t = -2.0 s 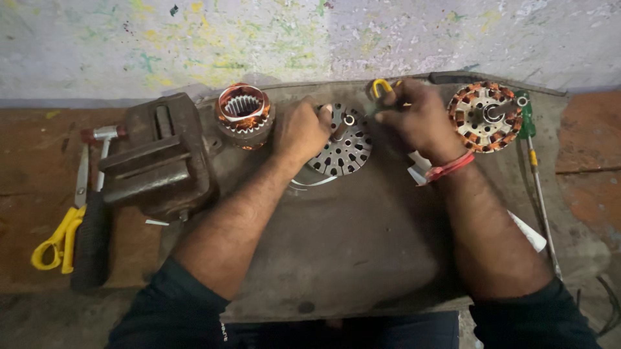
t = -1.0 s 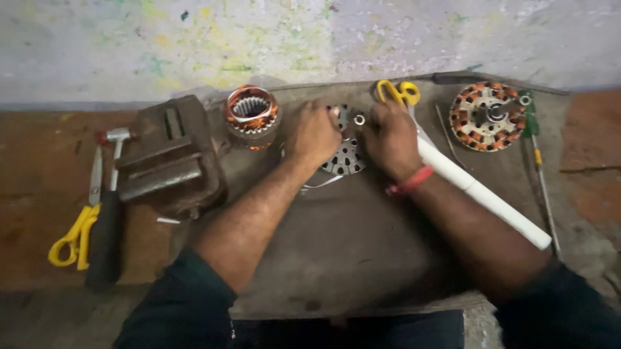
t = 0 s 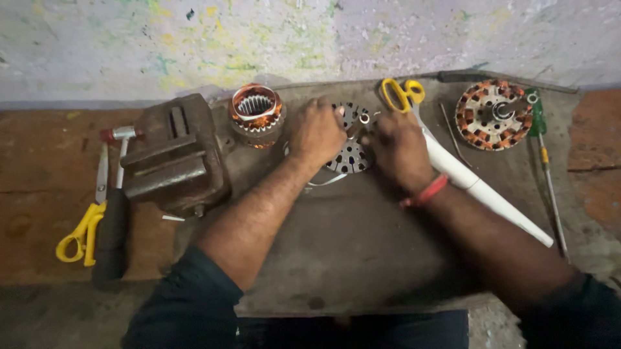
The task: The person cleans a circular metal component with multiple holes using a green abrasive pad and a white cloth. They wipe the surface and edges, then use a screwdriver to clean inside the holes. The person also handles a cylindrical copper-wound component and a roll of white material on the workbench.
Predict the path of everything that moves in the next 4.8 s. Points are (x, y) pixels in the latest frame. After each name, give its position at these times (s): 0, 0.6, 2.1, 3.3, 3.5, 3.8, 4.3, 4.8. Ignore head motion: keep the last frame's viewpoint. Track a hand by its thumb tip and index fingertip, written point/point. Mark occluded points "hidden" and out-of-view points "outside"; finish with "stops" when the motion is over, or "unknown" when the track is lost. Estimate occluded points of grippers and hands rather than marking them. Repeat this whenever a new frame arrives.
green abrasive pad: (373, 160) (377, 173) hidden hidden hidden hidden hidden hidden
right hand: (366, 137)/(378, 133) (373, 153)/(384, 145) (376, 124)/(383, 104) (366, 161)/(374, 146) (375, 125)/(381, 111) (370, 140)/(379, 124) (376, 130)/(381, 117) (377, 127)/(377, 112)

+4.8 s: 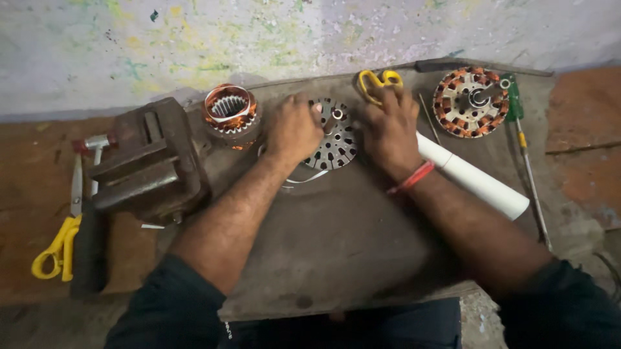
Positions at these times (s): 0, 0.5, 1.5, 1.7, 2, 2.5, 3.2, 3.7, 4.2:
right hand: (355, 124)/(354, 109) (347, 149)/(349, 138) (350, 146)/(355, 128) (355, 128)/(355, 114) (354, 131)/(355, 115) (356, 131)/(361, 116) (355, 140)/(358, 120) (358, 133)/(356, 111) (381, 113)/(397, 113)

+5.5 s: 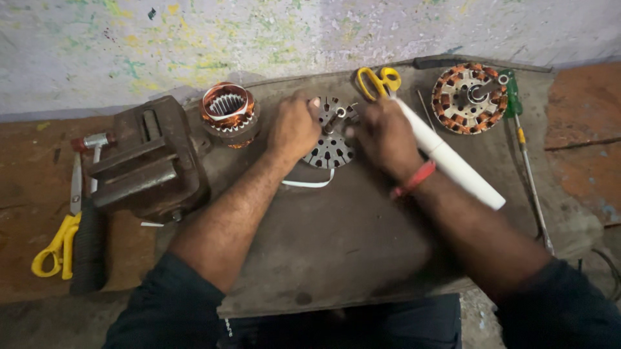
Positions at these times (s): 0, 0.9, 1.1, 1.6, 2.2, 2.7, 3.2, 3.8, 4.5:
right hand: (349, 130)/(364, 119) (345, 120)/(364, 112) (340, 137)/(355, 128) (344, 141)/(356, 134) (344, 126)/(356, 117) (346, 110)/(358, 103) (348, 113)/(360, 103) (345, 153)/(360, 142) (350, 125)/(366, 118)

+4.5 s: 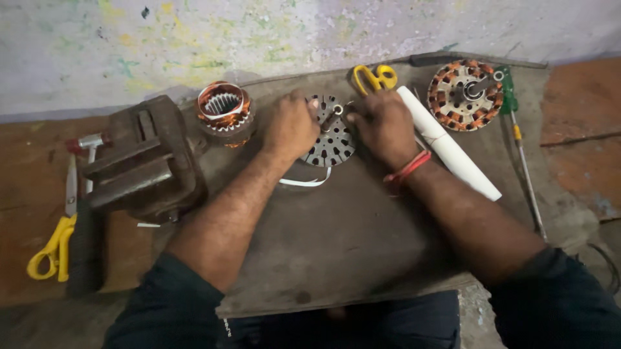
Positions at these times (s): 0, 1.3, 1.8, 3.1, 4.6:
left hand: (315, 106)/(302, 103) (316, 104)/(304, 102) (316, 106)/(302, 101) (316, 103)/(304, 97) (313, 108)/(308, 90)
right hand: (349, 122)/(364, 116) (347, 150)/(359, 141) (343, 156)/(358, 141) (353, 130)/(367, 116) (379, 104)/(391, 112)

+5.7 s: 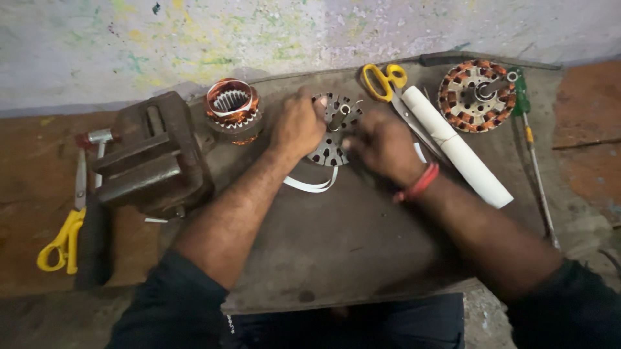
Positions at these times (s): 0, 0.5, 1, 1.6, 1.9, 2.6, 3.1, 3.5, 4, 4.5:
green abrasive pad: (357, 163) (354, 168) (348, 156) (350, 167) (349, 155) (362, 147) (358, 170) (360, 173) (358, 171) (374, 155)
right hand: (346, 146)/(362, 135) (341, 136)/(357, 131) (346, 129)/(357, 123) (342, 135)/(359, 133) (344, 128)/(356, 127) (352, 126)/(368, 125) (346, 141)/(360, 132) (348, 151)/(361, 137) (347, 155)/(358, 139) (352, 138)/(362, 123)

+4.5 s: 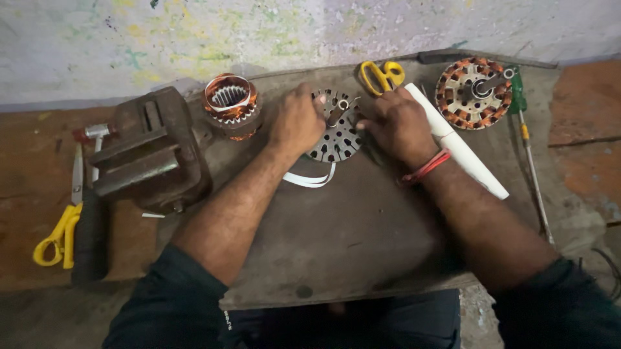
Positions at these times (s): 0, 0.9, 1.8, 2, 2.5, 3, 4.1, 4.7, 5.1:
green abrasive pad: (374, 149) (356, 165) (356, 160) (358, 164) (374, 123) (379, 129) (347, 170) (350, 146) (352, 146)
left hand: (317, 103)/(308, 90) (318, 99)/(308, 86) (317, 99)/(308, 91) (318, 98)/(305, 84) (322, 98)/(324, 82) (314, 111)/(294, 89) (322, 99)/(311, 95) (322, 99)/(312, 89) (323, 99)/(312, 93)
right hand: (352, 133)/(362, 117) (350, 147)/(364, 132) (343, 145)/(361, 134) (349, 143)/(364, 134) (371, 106)/(388, 112) (372, 109)/(387, 112) (342, 131)/(343, 122) (348, 120)/(359, 122) (348, 118)/(358, 119)

